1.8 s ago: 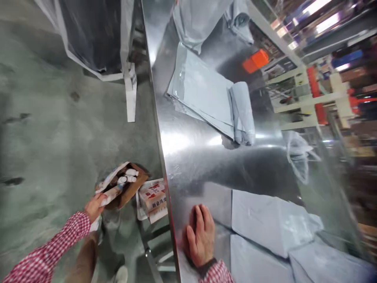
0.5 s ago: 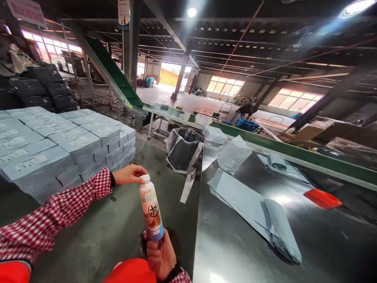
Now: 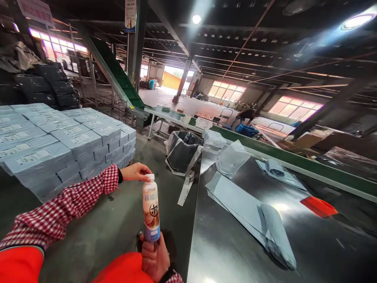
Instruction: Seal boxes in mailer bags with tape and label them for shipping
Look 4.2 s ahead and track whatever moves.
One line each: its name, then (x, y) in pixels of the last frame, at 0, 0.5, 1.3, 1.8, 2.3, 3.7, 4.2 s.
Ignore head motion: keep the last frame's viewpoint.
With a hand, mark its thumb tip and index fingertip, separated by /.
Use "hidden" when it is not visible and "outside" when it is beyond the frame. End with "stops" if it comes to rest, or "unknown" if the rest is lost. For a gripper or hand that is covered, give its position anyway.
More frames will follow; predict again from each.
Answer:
white drink bottle with blue-bottomed label: (151, 209) (151, 212) (144, 215) (136, 218) (131, 219) stops
left hand: (152, 181)/(152, 178) (153, 183)/(153, 181) (145, 187)/(147, 183) (139, 181)/(139, 181) (127, 184)/(132, 180) (130, 182)/(129, 185) (128, 183)/(130, 183)
right hand: (157, 230)/(143, 238) (154, 233)/(141, 241) (147, 237)/(135, 246) (146, 242)/(136, 244) (135, 253)/(139, 238) (138, 253)/(135, 245) (138, 251)/(141, 240)

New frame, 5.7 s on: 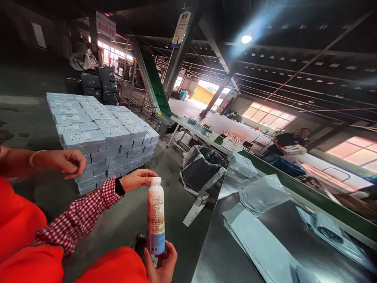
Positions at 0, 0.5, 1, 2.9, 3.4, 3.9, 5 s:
white drink bottle with blue-bottomed label: (156, 217) (155, 217) (154, 217) (154, 216) (158, 222) (158, 223) (155, 227)
left hand: (155, 179)/(158, 177) (155, 179)/(157, 177) (153, 179)/(156, 177) (127, 227)/(152, 197) (127, 230)/(154, 199) (133, 200)/(151, 184) (166, 195)/(159, 196)

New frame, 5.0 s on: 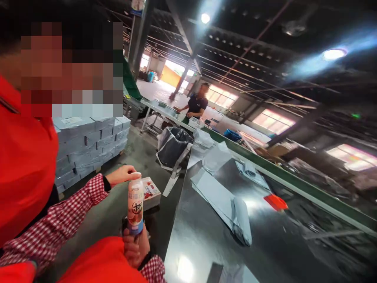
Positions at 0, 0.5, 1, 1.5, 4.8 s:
white drink bottle with blue-bottomed label: (135, 205) (127, 206) (137, 199) (145, 199) (172, 192)
left hand: (142, 175)/(136, 178) (131, 178)/(126, 181) (145, 170)/(136, 173) (156, 173)/(145, 173) (180, 187)/(177, 185)
right hand: (141, 220)/(127, 233) (134, 222)/(122, 232) (137, 213)/(130, 228) (141, 215)/(136, 227) unknown

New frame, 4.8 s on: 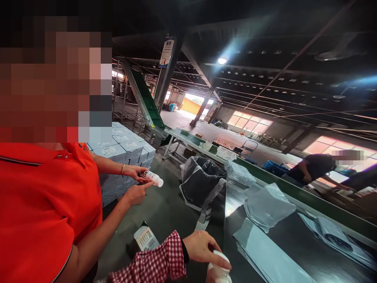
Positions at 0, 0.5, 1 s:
white drink bottle with blue-bottomed label: (219, 275) outside outside
left hand: (234, 273)/(224, 260) (230, 260)/(221, 251) (231, 247)/(222, 246)

